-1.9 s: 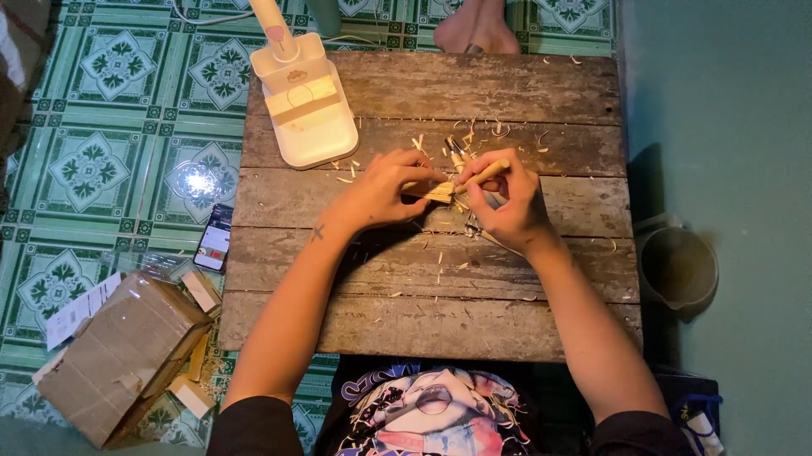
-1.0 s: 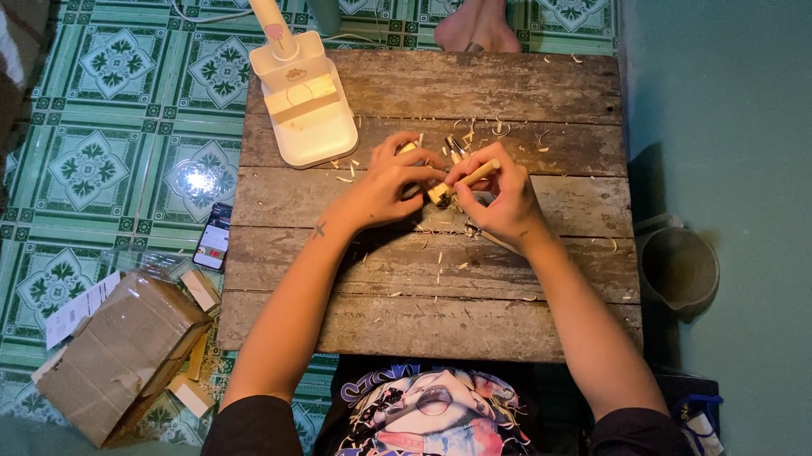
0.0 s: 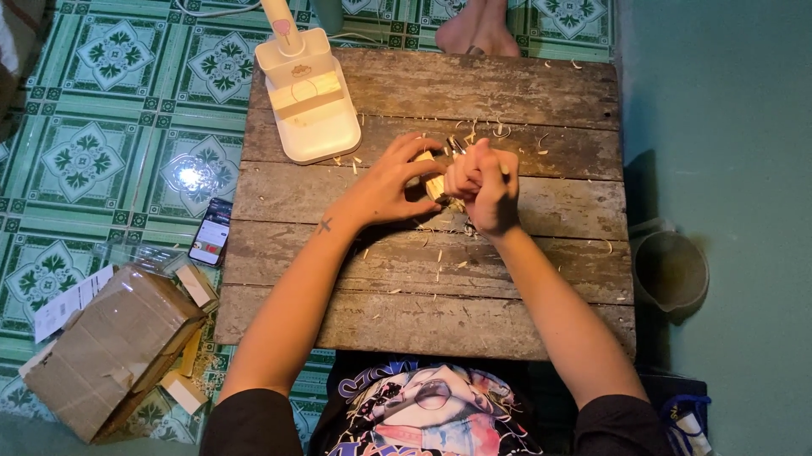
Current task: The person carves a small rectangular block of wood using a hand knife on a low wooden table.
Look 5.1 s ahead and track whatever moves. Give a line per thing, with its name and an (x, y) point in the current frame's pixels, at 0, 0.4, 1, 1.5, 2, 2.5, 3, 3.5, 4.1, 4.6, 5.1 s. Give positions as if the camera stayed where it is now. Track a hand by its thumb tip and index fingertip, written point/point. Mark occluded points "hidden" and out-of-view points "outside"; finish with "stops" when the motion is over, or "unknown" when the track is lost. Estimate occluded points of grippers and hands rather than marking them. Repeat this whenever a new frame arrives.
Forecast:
wooden-handled carving knife: (475, 180) (478, 183) (467, 190) (464, 202) (472, 199) (472, 203) (475, 188) (471, 220) (465, 206) (474, 207) (480, 209)
right hand: (485, 134)/(486, 184) (485, 139)/(486, 188) (466, 151)/(468, 201) (465, 169)/(461, 209) (482, 163)/(476, 200) (476, 175)/(471, 203) (482, 158)/(474, 193) (470, 191)/(467, 226) (483, 221)/(482, 203) (494, 218)/(500, 216) (499, 218)/(490, 201)

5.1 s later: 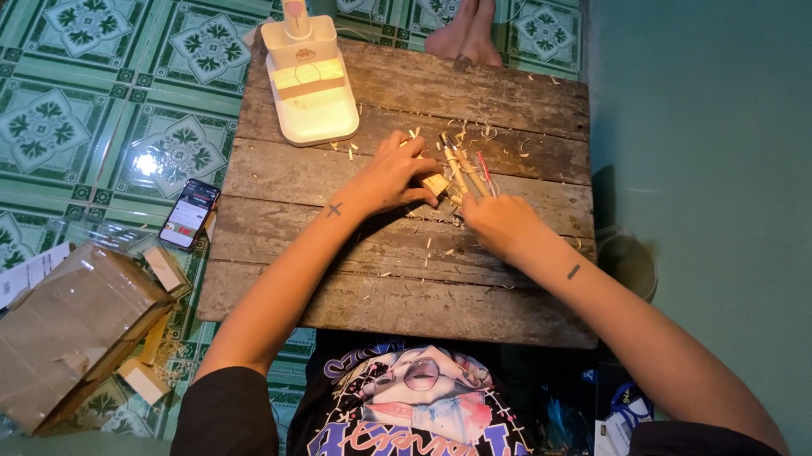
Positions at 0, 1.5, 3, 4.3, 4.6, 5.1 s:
wooden-handled carving knife: (466, 206) (464, 204) (472, 186) (473, 167) (478, 180) (465, 185)
right hand: (483, 216)/(474, 201) (469, 208)/(476, 204) (474, 191)/(461, 187) (483, 168)/(475, 177) (472, 189)/(470, 186) (470, 192)/(471, 185)

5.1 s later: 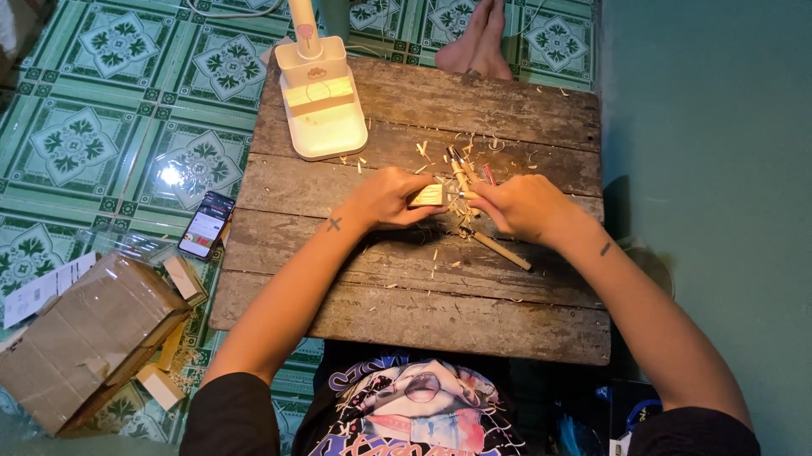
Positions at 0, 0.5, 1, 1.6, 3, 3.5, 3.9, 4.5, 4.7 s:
small pale wood block: (426, 195) (432, 202) (430, 194) (433, 189) (438, 181) (438, 180) (431, 190) stops
wooden-handled carving knife: (473, 195) (475, 205) (469, 203) (469, 203) (466, 193) (466, 193) (473, 205) (488, 203) (489, 203)
left hand: (433, 210)/(433, 193) (445, 219)/(432, 205) (443, 209)/(428, 197) (447, 203)/(427, 191) (450, 194)/(425, 185) (451, 194)/(425, 185) (443, 207)/(423, 189) (436, 211)/(432, 182) (433, 208)/(437, 177)
right hand: (478, 202)/(480, 195) (478, 212)/(476, 210) (470, 212)/(463, 201) (465, 206)/(464, 200) (457, 198)/(463, 195) (458, 198)/(463, 194) (473, 209)/(472, 210) (475, 204)/(476, 191) (478, 203)/(477, 190)

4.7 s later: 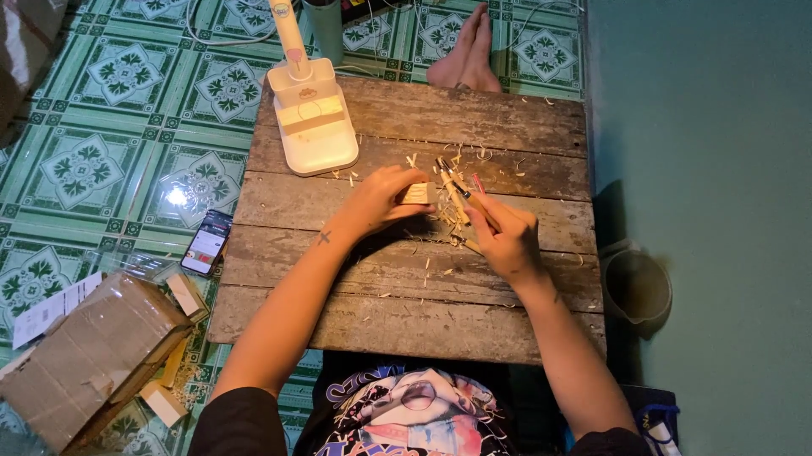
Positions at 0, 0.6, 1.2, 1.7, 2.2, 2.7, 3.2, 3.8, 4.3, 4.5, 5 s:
small pale wood block: (416, 194) (406, 186) (399, 178) (398, 191) (411, 204) (416, 204) (418, 204) (421, 202) (416, 192) (411, 183) (405, 179)
wooden-handled carving knife: (477, 206) (465, 210) (454, 215) (464, 217) (457, 222) (458, 227) (456, 226) (457, 222) (451, 196) (446, 179) (427, 161)
left hand: (424, 214)/(426, 183) (443, 206)/(421, 183) (439, 194)/(419, 178) (434, 203)/(430, 192) (438, 213)/(444, 194) (439, 209)/(445, 191) (434, 216)/(439, 190) (431, 216)/(439, 192) (428, 210)/(429, 184) (426, 206)/(418, 171) (419, 205)/(415, 173)
right hand: (466, 207)/(464, 195) (465, 213)/(448, 219) (455, 219)/(443, 228) (461, 220)/(449, 216) (452, 225)/(448, 209) (453, 225)/(448, 212) (453, 224)/(448, 207) (457, 221)/(450, 204) (458, 204)/(453, 193) (457, 188)/(450, 169) (421, 136)/(402, 136)

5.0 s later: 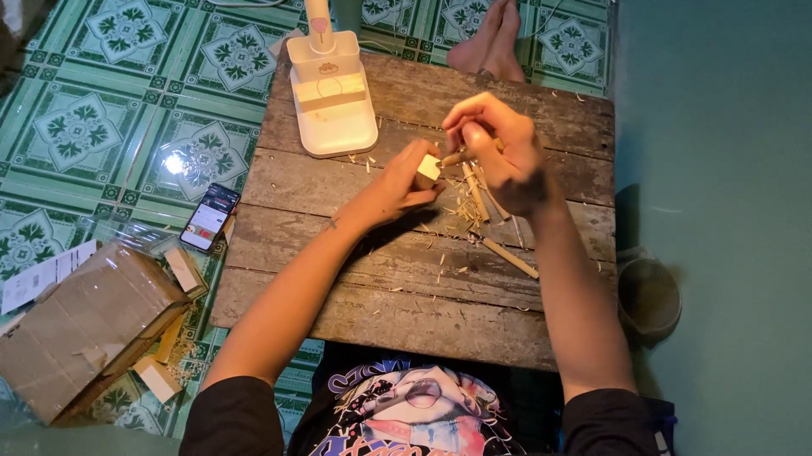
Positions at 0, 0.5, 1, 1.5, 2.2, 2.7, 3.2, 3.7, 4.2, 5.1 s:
small pale wood block: (428, 170) (430, 170) (432, 169) (433, 180) (427, 192) (429, 194) (430, 197) stops
wooden-handled carving knife: (462, 156) (470, 149) (472, 150) (510, 167) (483, 200) (483, 198) (480, 202) (473, 210) (467, 223) (464, 228)
left hand: (439, 198)/(439, 164) (433, 201)/(434, 170) (430, 197)/(433, 165) (418, 196)/(435, 172) (423, 212)/(424, 188) (424, 210)/(426, 186) (426, 215)/(426, 189) (432, 221)/(427, 193) stops
right hand: (458, 128)/(437, 126) (483, 103)/(477, 159) (497, 99)/(486, 160) (508, 167)/(523, 148) (507, 169)/(506, 206) (501, 157)/(499, 204) (490, 161)/(488, 207) (476, 181)/(478, 219) (485, 199)/(476, 231) (472, 223)/(466, 249)

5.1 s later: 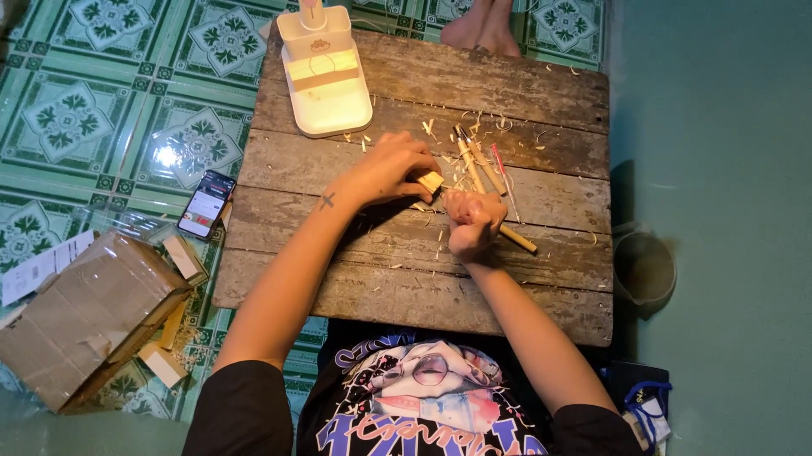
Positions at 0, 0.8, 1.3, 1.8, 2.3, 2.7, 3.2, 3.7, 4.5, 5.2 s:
small pale wood block: (430, 181) (431, 180) (429, 179) (430, 180) (430, 178) (429, 177) (429, 176) (429, 176) (432, 174) (428, 165)
wooden-handled carving knife: (464, 206) (461, 200) (454, 204) (454, 199) (454, 200) (451, 201) (456, 192) (458, 186) (461, 179) (467, 171)
left hand: (430, 202)/(430, 172) (431, 202)/(432, 173) (432, 201)/(430, 172) (432, 202)/(432, 173) (433, 199)/(430, 170) (434, 198)/(428, 170) (432, 194)/(431, 167) (432, 194)/(432, 167) (435, 191)/(433, 163) (426, 187)/(432, 147)
right hand: (473, 201)/(466, 228) (471, 212)/(464, 192) (458, 216)/(457, 195) (464, 213)/(462, 203) (455, 209)/(456, 198) (452, 213)/(454, 203) (460, 199)/(463, 195) (460, 189)/(456, 182) (468, 162)/(484, 170) (474, 170)/(485, 158)

